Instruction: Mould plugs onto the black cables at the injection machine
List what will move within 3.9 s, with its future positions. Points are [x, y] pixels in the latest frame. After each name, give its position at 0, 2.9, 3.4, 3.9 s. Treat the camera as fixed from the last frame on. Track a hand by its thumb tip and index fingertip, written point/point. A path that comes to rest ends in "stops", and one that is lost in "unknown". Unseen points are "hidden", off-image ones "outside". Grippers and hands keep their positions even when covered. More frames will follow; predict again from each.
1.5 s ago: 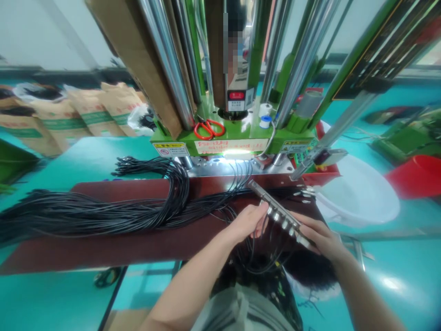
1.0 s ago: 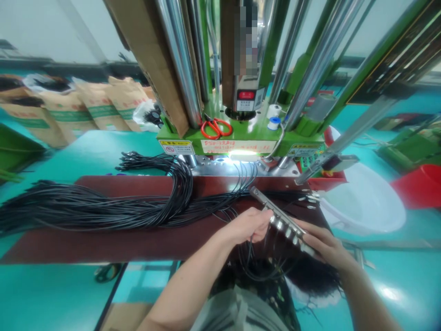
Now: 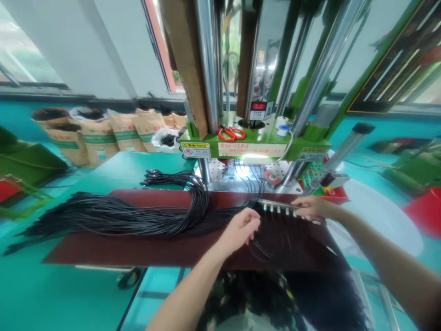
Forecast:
metal jig bar: [284, 206] hidden hidden [254, 202]
small bunch of black cables: [270, 239] hidden hidden [247, 219]
small bunch of black cables: [252, 193] [250, 181] [249, 202] [248, 242]
left hand: [260, 220]/[260, 220] [255, 175]/[254, 170] unknown

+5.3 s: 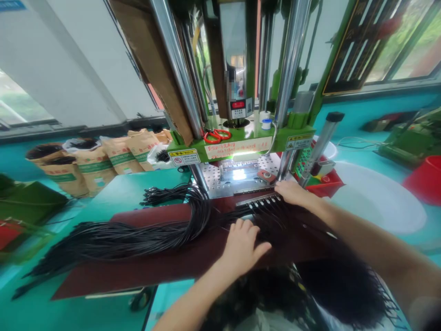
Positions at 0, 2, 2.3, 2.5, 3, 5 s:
metal jig bar: [260, 199] hidden [241, 164] [240, 165] hidden hidden
small bunch of black cables: [265, 219] [250, 191] [252, 191] [251, 191] [252, 189] [249, 192]
left hand: [270, 245]/[262, 234] [248, 174]/[250, 173] [243, 172]/[245, 173] [234, 172]/[231, 169] [230, 173]/[230, 170] [237, 167]/[239, 167]

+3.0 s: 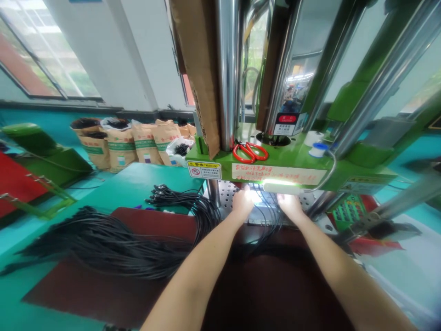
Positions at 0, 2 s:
left hand: [249, 194]/[249, 190] [259, 190]/[261, 189]
right hand: [280, 193]/[278, 193] [272, 189]/[267, 188]

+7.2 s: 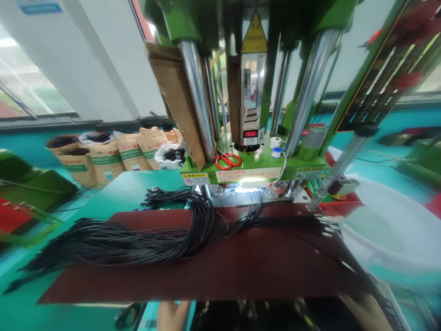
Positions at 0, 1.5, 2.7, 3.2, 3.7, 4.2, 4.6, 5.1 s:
small bunch of black cables with metal tips: [293, 222] [293, 222] [293, 222] [293, 222] [293, 216] [300, 234] [292, 292] [297, 291]
left hand: [187, 290]/[183, 296] [246, 238]/[241, 236] [213, 281]/[219, 284] [275, 237]/[273, 218] [274, 219]/[273, 217] [285, 244]/[279, 250] outside [314, 279]/[308, 293]
right hand: [339, 285]/[337, 278] [371, 274]/[363, 264] [258, 294]/[251, 242] [304, 255]/[297, 248] [303, 261]/[295, 259] [325, 226]/[318, 212] [285, 267]/[275, 266] [306, 230]/[289, 225]

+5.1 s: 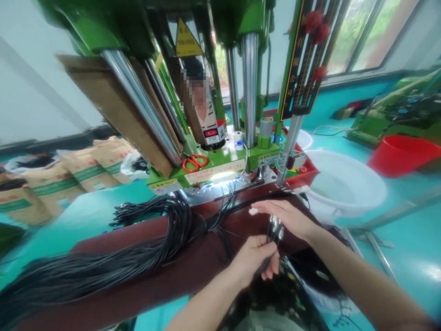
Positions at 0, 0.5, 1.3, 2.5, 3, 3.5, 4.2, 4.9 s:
metal jig bar: hidden hidden [245, 187] [268, 200] [271, 200] [263, 199] [261, 200] [261, 202]
small bunch of black cables with metal tips: [268, 255] [270, 258] [255, 248] [258, 256] [256, 255] [259, 255] stops
left hand: [278, 241]/[277, 253] [286, 226]/[286, 237] [257, 204]/[256, 211] [279, 219]/[272, 224] [258, 210]/[258, 215] [269, 211]/[266, 221] [266, 213]/[264, 222] [266, 214]/[260, 231]
right hand: [266, 203]/[254, 203] [270, 212]/[254, 213] [260, 185]/[254, 182] [279, 211]/[274, 216] [281, 210]/[275, 206] [279, 212]/[272, 207] [274, 217]/[269, 209] [277, 214]/[271, 210]

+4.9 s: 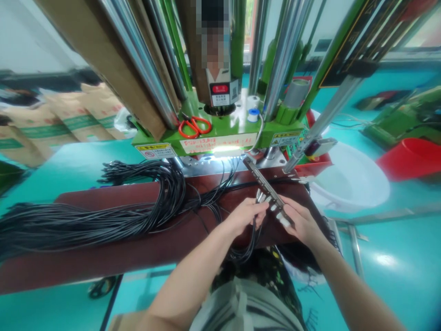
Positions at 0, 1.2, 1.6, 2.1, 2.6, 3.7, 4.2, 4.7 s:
metal jig bar: [266, 187] [265, 190] [260, 191] [263, 190] [260, 193] [261, 199] [273, 199] [280, 197]
small bunch of black cables with metal tips: [254, 235] [252, 235] [249, 236] [251, 234] [250, 236] [250, 238] [257, 233] [261, 225]
left hand: [271, 202]/[260, 217] [260, 194]/[256, 201] [253, 191]/[253, 201] [250, 190]/[249, 201] [250, 190]/[248, 203] [248, 191]/[238, 209] [244, 217]/[244, 217] [245, 190]/[244, 192]
right hand: [282, 203]/[274, 197] [280, 205]/[273, 198] [275, 210]/[268, 200] [279, 207]/[273, 199] [277, 209]/[270, 201] [280, 216]/[268, 205] [296, 219]/[281, 206] [294, 209]/[284, 202]

